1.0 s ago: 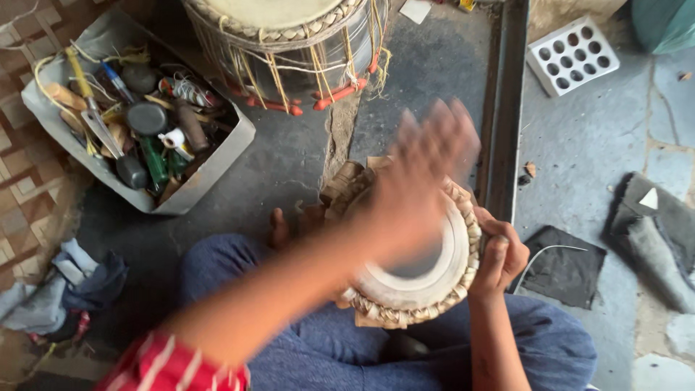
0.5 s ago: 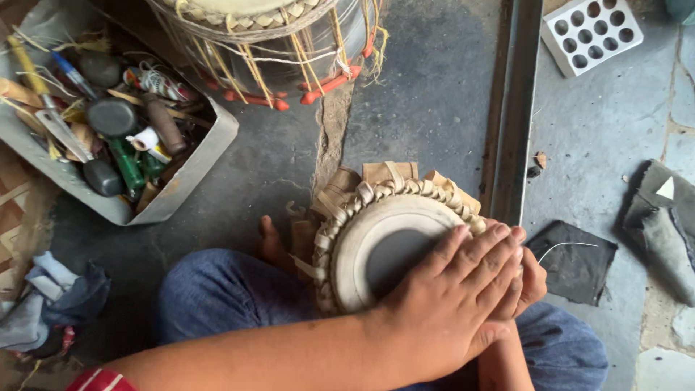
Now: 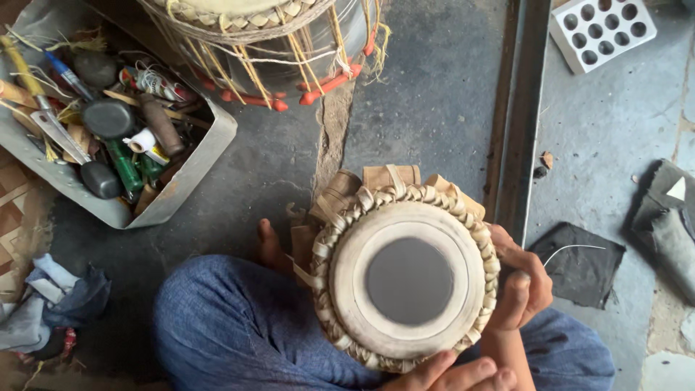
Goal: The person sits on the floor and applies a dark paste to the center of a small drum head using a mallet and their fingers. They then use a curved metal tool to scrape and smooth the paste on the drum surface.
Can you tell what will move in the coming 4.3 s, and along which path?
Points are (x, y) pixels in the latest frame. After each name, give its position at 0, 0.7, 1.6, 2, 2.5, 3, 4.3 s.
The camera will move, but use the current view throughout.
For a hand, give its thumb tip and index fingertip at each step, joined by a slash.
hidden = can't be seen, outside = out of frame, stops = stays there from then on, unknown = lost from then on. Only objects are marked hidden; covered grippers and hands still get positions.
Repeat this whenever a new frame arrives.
small tabla drum: (406, 276) (406, 287) (401, 275) (403, 272) (405, 268) (415, 253) (417, 246)
left hand: (481, 360)/(494, 340) (426, 321)/(427, 291) (442, 369)/(409, 275) (362, 363)/(359, 349) (404, 381)/(393, 303) (339, 291)/(320, 202) (353, 267)/(331, 198)
right hand: (526, 283)/(499, 257) (522, 296)/(497, 267) (516, 277)/(495, 255) (514, 266)/(494, 245) (512, 285)/(518, 248) (396, 363)/(434, 316) (383, 340)/(424, 290)

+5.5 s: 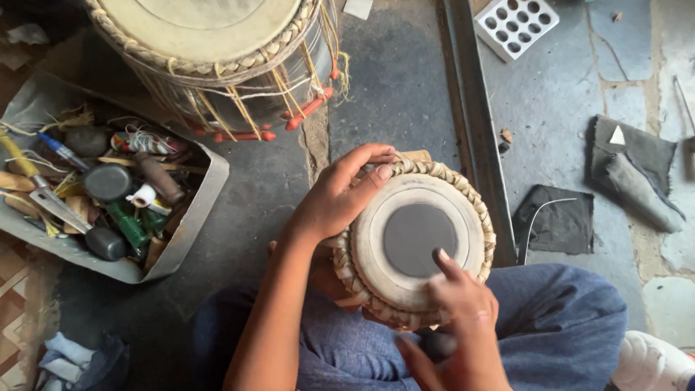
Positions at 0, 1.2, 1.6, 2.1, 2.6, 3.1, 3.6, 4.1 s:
small tabla drum: (415, 241) (418, 242) (420, 247) (414, 236) (403, 221) (395, 211) (391, 205) (392, 199)
left hand: (386, 172)/(391, 151) (390, 167)/(394, 149) (376, 169)/(389, 157) (378, 169)/(385, 160) (373, 159)/(384, 152) (377, 139)/(382, 130) (377, 124)/(384, 115) (376, 125)/(384, 113)
right hand: (406, 324)/(429, 283) (407, 334)/(431, 277) (400, 320)/(440, 248) (368, 324)/(411, 243) (349, 310)/(407, 230) (349, 271)/(406, 206) (340, 244)/(399, 182) (349, 247)/(409, 182)

